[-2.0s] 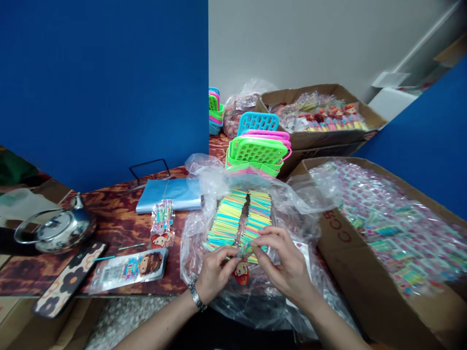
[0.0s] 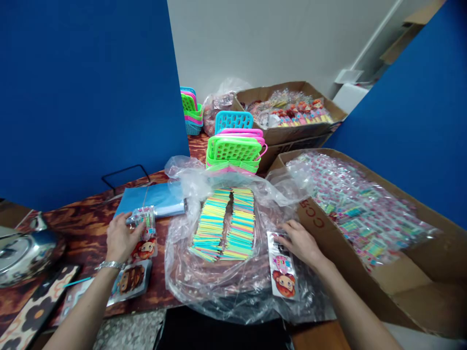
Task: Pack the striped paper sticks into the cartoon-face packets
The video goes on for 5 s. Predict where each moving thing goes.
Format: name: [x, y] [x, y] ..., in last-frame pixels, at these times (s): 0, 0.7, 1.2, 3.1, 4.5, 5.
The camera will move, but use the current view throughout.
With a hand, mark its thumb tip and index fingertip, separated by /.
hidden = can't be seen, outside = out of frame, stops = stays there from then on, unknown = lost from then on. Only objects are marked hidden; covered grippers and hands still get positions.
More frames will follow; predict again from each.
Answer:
cartoon-face packet: [282, 265] [277, 257] [237, 282] [230, 274] [222, 261] [224, 258]
bunch of striped paper sticks: hidden hidden hidden [253, 231] [224, 255] [225, 254]
left hand: [143, 220]/[133, 213] [265, 258]/[263, 240] [246, 273]/[235, 276] [234, 262]/[228, 264] [225, 261]/[229, 254] [223, 260]/[228, 253]
right hand: [276, 235]/[277, 229] [282, 237]/[276, 237] [254, 245]/[245, 244] [251, 229]/[242, 229] [235, 259]/[225, 252] [236, 258]/[227, 252]

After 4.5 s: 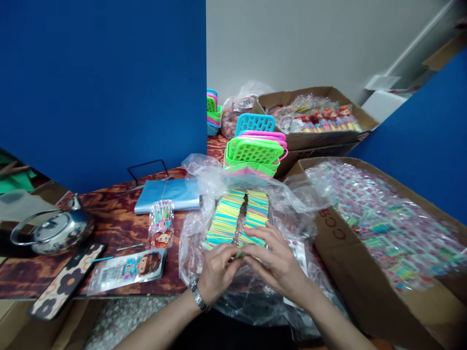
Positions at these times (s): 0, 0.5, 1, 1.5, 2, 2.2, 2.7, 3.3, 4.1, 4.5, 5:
cartoon-face packet: [239, 258] [241, 255] [167, 223] stops
cartoon-face packet: [298, 261] [298, 261] [298, 261] [298, 261] [289, 256] [274, 266] [245, 295] [241, 299] [242, 284] [256, 290] [248, 276]
bunch of striped paper sticks: [241, 253] [242, 252] [165, 214] stops
bunch of striped paper sticks: hidden hidden hidden hidden hidden hidden hidden hidden [258, 233] [258, 236] [280, 230]
left hand: [240, 258]/[245, 252] [239, 258]/[244, 252] [169, 218]/[167, 223] [168, 213]/[159, 204] [267, 263]/[268, 248] [274, 268]/[276, 268] [254, 282]/[245, 284] [251, 284]/[244, 287] [248, 272]/[238, 276] [254, 267]/[248, 267] [252, 264]/[245, 267]
right hand: [253, 257]/[244, 249] [254, 257]/[245, 249] [287, 239]/[282, 230] [294, 243]/[294, 242] [294, 245]/[290, 246] [279, 251]/[278, 254] [258, 240]/[255, 235] [254, 236]/[253, 236] [257, 233]/[257, 242] [254, 239]/[250, 232] [280, 228]/[268, 225]

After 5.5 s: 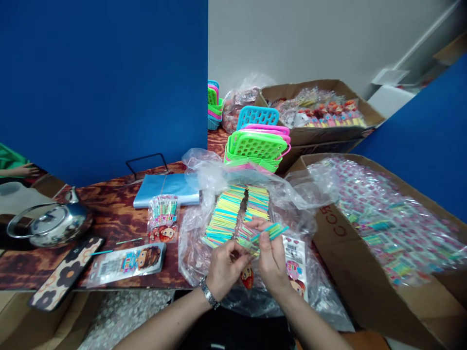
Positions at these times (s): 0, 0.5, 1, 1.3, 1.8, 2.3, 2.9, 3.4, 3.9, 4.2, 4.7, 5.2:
cartoon-face packet: [247, 266] [244, 250] [244, 251] [244, 250] [178, 224] [167, 220] stops
cartoon-face packet: [295, 268] [295, 268] [295, 268] [295, 268] [295, 268] [295, 268] [300, 268] [300, 274] [257, 307] [252, 302] [249, 296] [249, 264]
bunch of striped paper sticks: [266, 236] [248, 243] [245, 249] [245, 247] [178, 215] [168, 209] stops
left hand: [249, 254]/[245, 258] [245, 253]/[241, 255] [245, 256]/[244, 251] [244, 254]/[242, 253] [185, 224]/[180, 230] [166, 211]/[155, 199] [242, 242]/[244, 231] [284, 260]/[284, 265] [261, 294]/[254, 294] [258, 291]/[251, 292] [256, 285]/[248, 286] [249, 257]/[245, 258]
right hand: [263, 234]/[253, 230] [265, 244]/[259, 231] [258, 251]/[250, 245] [253, 252]/[246, 246] [281, 237]/[275, 227] [291, 239]/[291, 235] [294, 235]/[293, 238] [296, 245]/[296, 248] [251, 244]/[249, 232] [255, 240]/[250, 237] [257, 235]/[252, 235] [249, 241]/[243, 241]

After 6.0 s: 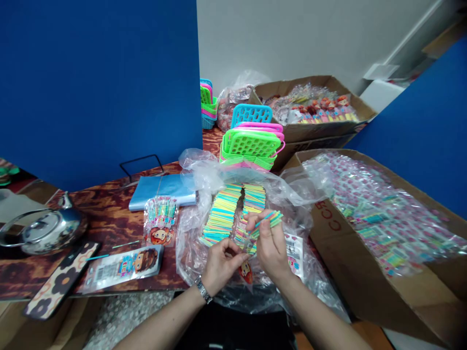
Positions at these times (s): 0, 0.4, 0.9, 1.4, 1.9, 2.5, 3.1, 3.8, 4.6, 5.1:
cartoon-face packet: [245, 264] [238, 251] [225, 249] [164, 220] stops
cartoon-face packet: [293, 262] [293, 262] [293, 262] [293, 262] [299, 258] [299, 261] [239, 297] [236, 298] [243, 272] [258, 247]
bunch of striped paper sticks: [264, 227] [241, 242] [227, 240] [165, 210] stops
left hand: [248, 254]/[240, 256] [239, 248]/[236, 248] [223, 249]/[223, 251] [161, 213]/[151, 205] [186, 219]/[179, 205] [278, 249]/[279, 241] [248, 293]/[243, 290] [245, 293]/[240, 289] [244, 262]/[237, 265] [245, 232]/[237, 236]
right hand: [264, 221]/[254, 223] [265, 234]/[259, 215] [271, 237]/[263, 221] [288, 240]/[287, 231] [296, 233]/[289, 230] [292, 236]/[287, 236] [245, 246]/[242, 233] [247, 239]/[246, 227] [254, 227]/[253, 229] [251, 225]/[244, 227]

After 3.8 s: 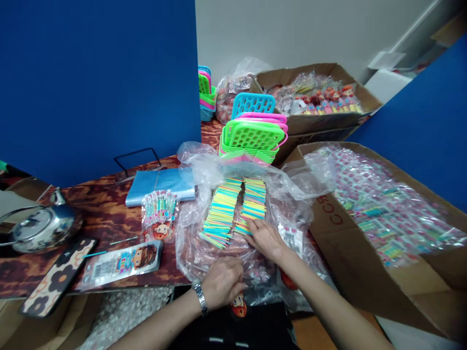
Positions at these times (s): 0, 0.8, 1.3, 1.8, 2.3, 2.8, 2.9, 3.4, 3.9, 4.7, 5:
cartoon-face packet: [239, 297] [248, 272] [258, 246] [251, 255] [265, 262] [252, 256] [252, 256] [249, 250] [245, 245] [241, 248] [231, 256]
bunch of striped paper sticks: hidden [256, 225] [255, 219] [257, 213] [262, 215] [282, 210] [277, 213] [261, 223] [245, 237] [242, 239] [236, 242]
left hand: [246, 287]/[241, 283] [246, 258]/[239, 260] [247, 227]/[239, 232] [242, 237]/[234, 243] [254, 241]/[253, 240] [251, 244]/[244, 248] [251, 244]/[244, 248] [246, 239]/[243, 244] [244, 242]/[245, 239] [241, 244]/[242, 247] [232, 249]/[231, 251]
right hand: [248, 234]/[246, 221] [255, 221]/[254, 223] [253, 220]/[245, 222] [255, 214]/[253, 211] [259, 215]/[252, 213] [281, 210]/[270, 211] [274, 212]/[261, 213] [257, 222]/[248, 210] [259, 238]/[250, 233] [250, 243]/[244, 238] [253, 243]/[244, 232]

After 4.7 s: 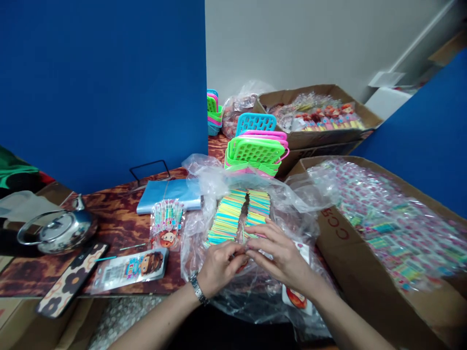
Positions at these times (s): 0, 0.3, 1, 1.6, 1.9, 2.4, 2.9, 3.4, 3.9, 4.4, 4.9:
cartoon-face packet: [244, 257] [235, 265] [173, 225] stops
cartoon-face packet: [297, 279] [297, 279] [297, 279] [288, 267] [252, 280] [246, 286] [246, 287] [246, 289] [248, 279] [261, 288] [256, 286]
bunch of striped paper sticks: [246, 249] [239, 252] [173, 215] stops
bunch of striped paper sticks: hidden hidden hidden hidden hidden hidden hidden [253, 228] [263, 228] [262, 238] [259, 250]
left hand: [244, 254]/[245, 257] [235, 258]/[235, 260] [173, 219]/[165, 210] [281, 264]/[283, 252] [256, 270]/[250, 275] [249, 275]/[242, 281] [249, 277]/[243, 281] [249, 277]/[244, 283] [251, 269]/[243, 274] [257, 271]/[250, 269] [248, 272]/[244, 270]
right hand: [253, 252]/[247, 247] [256, 252]/[247, 241] [296, 244]/[297, 243] [294, 244]/[293, 247] [269, 244]/[261, 242] [258, 247]/[259, 248] [256, 236]/[256, 236] [256, 231]/[253, 232] [260, 227]/[257, 232] [256, 239]/[253, 241] [253, 251]/[246, 248]

